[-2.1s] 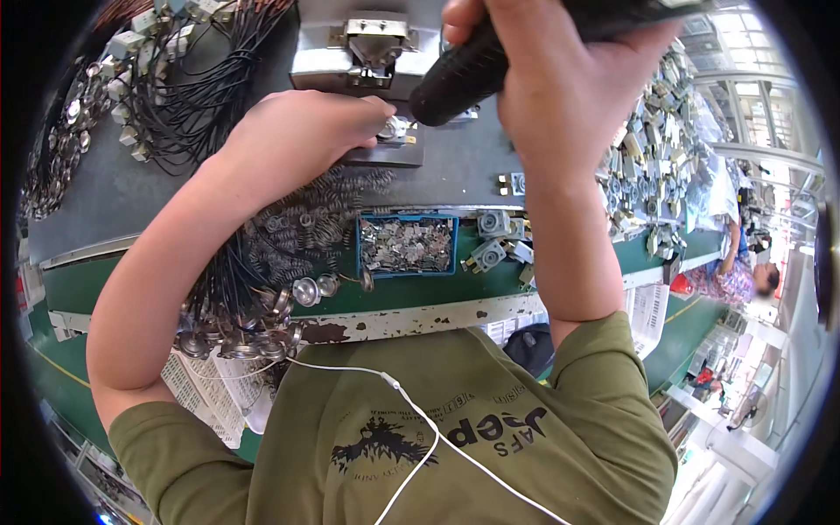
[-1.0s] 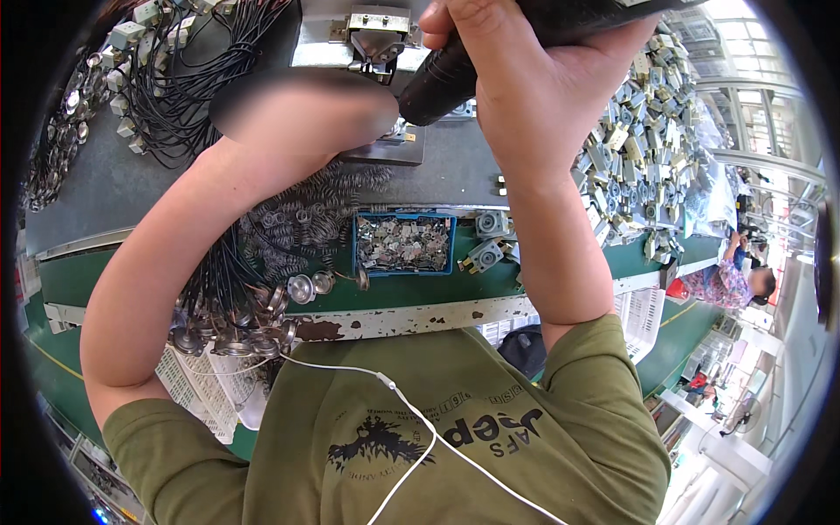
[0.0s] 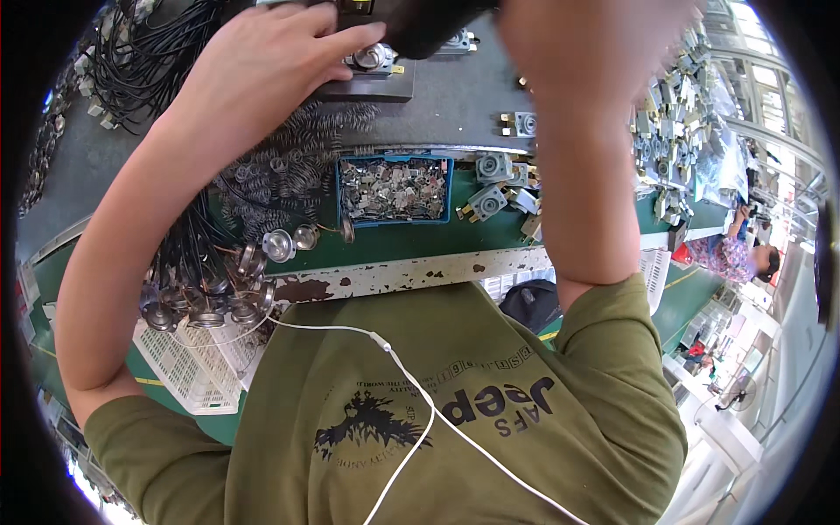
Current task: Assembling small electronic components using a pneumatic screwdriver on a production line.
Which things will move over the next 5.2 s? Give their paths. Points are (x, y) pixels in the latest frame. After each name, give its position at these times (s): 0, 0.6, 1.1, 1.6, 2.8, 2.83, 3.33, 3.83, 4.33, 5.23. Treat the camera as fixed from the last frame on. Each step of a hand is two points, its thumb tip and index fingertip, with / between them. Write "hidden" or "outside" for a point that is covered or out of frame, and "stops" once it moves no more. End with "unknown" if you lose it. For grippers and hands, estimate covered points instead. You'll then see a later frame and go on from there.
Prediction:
black powered screwdriver: (446, 16) outside hidden outside outside outside outside outside outside outside
gray thermostat with metal cap and black lead: (373, 59) (375, 52) (375, 52) (375, 52) (375, 52) (375, 52) (379, 52) (376, 56) (374, 56) (387, 74)
left hand: (341, 73)/(354, 44) (397, 207)/(401, 194) (379, 207)/(393, 191) (381, 198)/(378, 182) (327, 81)/(330, 69) (327, 81)/(330, 69) (342, 71)/(321, 51) (352, 77)/(329, 52) (350, 82)/(349, 47) (341, 98)/(370, 71)

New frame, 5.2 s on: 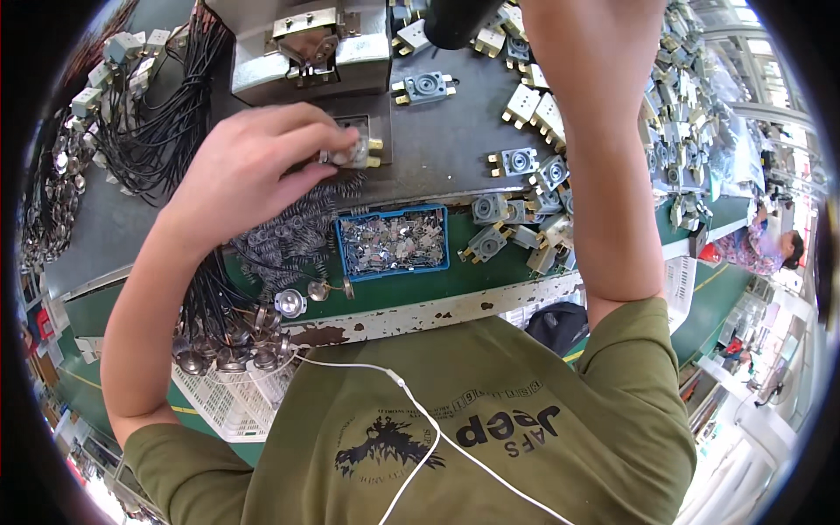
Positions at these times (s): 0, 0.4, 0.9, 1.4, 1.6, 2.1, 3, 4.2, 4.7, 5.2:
black powered screwdriver: (459, 17) (305, 16) stops
gray switch housing with brass terminals: (425, 87) (425, 87) (435, 92) (400, 112) (358, 124) (348, 127) (342, 121) hidden hidden (345, 122)
small coil spring: hidden hidden hidden hidden hidden (269, 138) (269, 139) (269, 117) (267, 124) hidden
left hand: (325, 167)/(345, 138) (190, 76)/(183, 37) (220, 127)/(226, 113) (249, 145)/(243, 134) (252, 140)/(252, 119) (256, 142)/(261, 122) (254, 144)/(263, 125) (251, 126)/(253, 111) (240, 156)/(224, 169) (132, 172)/(140, 150)

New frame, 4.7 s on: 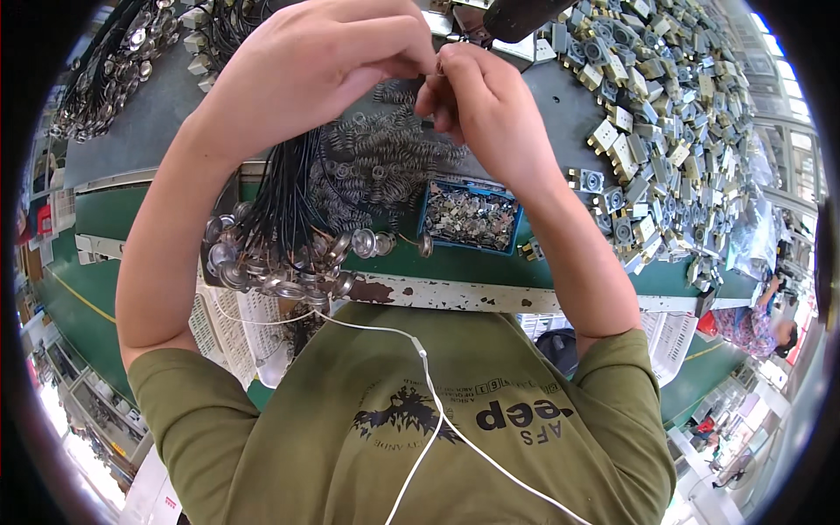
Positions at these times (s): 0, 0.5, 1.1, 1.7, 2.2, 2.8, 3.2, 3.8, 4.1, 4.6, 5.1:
black capillary lead with round metal cap: hidden hidden (442, 253) (495, 170) (490, 173) (474, 163) (491, 142) (562, 96) (495, 128) (487, 157) (491, 89)
small coil spring: (437, 66) hidden hidden (472, 91) (475, 95) hidden hidden hidden hidden hidden hidden
left hand: (422, 75)/(423, 75) (278, 43)/(297, 28) (310, 119)/(335, 95) (468, 94)/(460, 82) (465, 89)/(466, 77) outside (322, 2)/outside (476, 129)/(478, 120) (418, 121)/(439, 110) (450, 164)/(434, 139) (438, 89)/(490, 68)
right hand: (444, 51)/(427, 85) (347, 215)/(306, 198) (407, 196)/(358, 153) (484, 174)/(475, 143) (483, 179)/(476, 149) (487, 179)/(476, 147) (524, 179)/(504, 141) (571, 107)/(565, 75) (501, 123)/(476, 119) (485, 178)/(469, 140) (636, 80)/(654, 33)

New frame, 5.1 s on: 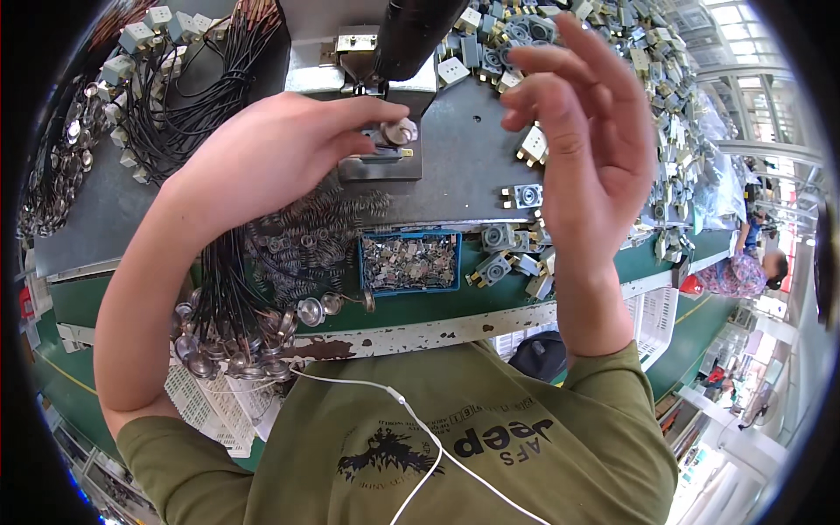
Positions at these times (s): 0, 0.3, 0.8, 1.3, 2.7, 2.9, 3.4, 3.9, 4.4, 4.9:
black powered screwdriver: (420, 31) (420, 31) (531, 18) outside (540, 36) (542, 36) (539, 42) (486, 46) (416, 113) (538, 83)
black capillary lead with round metal cap: (399, 131) (382, 143) stops
left hand: (346, 145)/(394, 108) (348, 157)/(380, 124) (368, 157)/(380, 128) (370, 161)/(378, 132) (371, 156)/(376, 128) (370, 156)/(375, 128) (371, 156)/(376, 128) (366, 153)/(377, 123) (362, 152)/(371, 123) (403, 274)/(403, 272)
right hand: (541, 92)/(558, 26) (605, 27)/outside outside outside outside outside outside (380, 0)/outside (379, 5)/outside (585, 14)/(629, 0)

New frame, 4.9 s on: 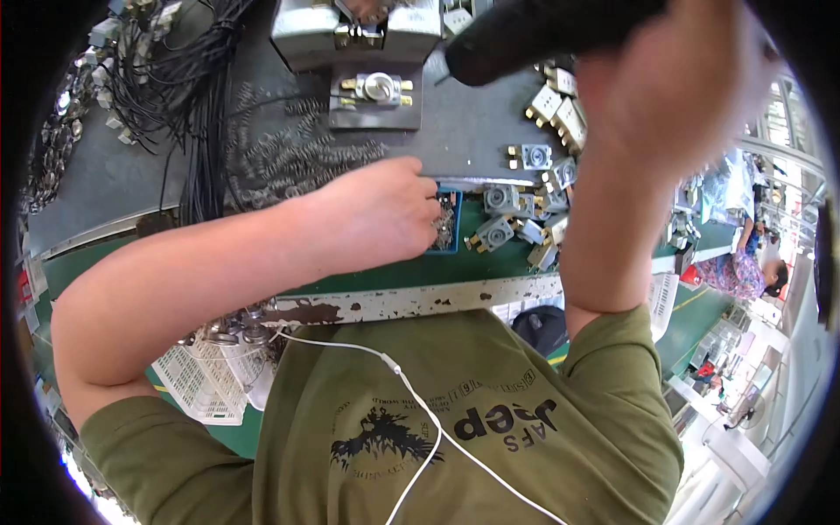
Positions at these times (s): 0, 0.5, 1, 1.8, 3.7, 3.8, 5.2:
black powered screwdriver: (558, 24) outside outside outside outside outside outside
left hand: (397, 235)/(397, 233) (409, 233)/(421, 223) (405, 233)/(414, 224) (350, 107)/(342, 99) (352, 110)/(352, 85) (353, 110)/(354, 84) unknown

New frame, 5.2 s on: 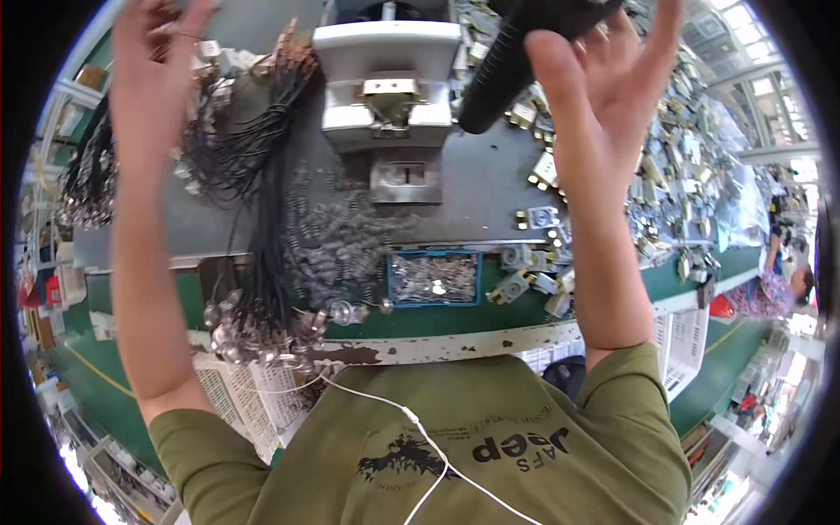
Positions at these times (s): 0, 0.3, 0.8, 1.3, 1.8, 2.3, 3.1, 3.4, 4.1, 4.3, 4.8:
black powered screwdriver: (525, 46) (497, 44) (497, 44) (497, 44) (497, 44) (497, 44) (497, 44) (497, 44) hidden hidden hidden
gray switch housing with brass terminals: hidden (517, 109) (516, 141) (473, 169) (404, 176) stops
bundle of black leads with metal caps: (264, 269) (264, 269) (264, 269) (264, 269) (264, 269) (267, 288) (231, 276) (237, 277) (280, 254) (278, 248) (276, 245)
black capillary lead with round metal cap: hidden hidden hidden hidden hidden hidden (312, 321) (330, 324) (367, 313) (368, 299) (380, 315)
left hand: (221, 25)/(204, 1) (213, 38)/(208, 19) (309, 169)/(306, 161) (316, 165)/(318, 163) (267, 150)/(281, 123) (270, 246)/(233, 242) (224, 241)/(193, 242) (226, 242)/(195, 242) (318, 309)/(321, 302) (311, 313)/(314, 308) (303, 319)/(313, 308)
right hand: (551, 24)/outside (518, 117)/(521, 92) (529, 139)/(515, 115) (481, 186)/(469, 147) (411, 190)/(392, 150) (375, 232)/(357, 213) (270, 245)/(282, 247) (299, 232)/(306, 234) (335, 261)/(322, 229) (342, 257)/(326, 222) (335, 271)/(321, 244)

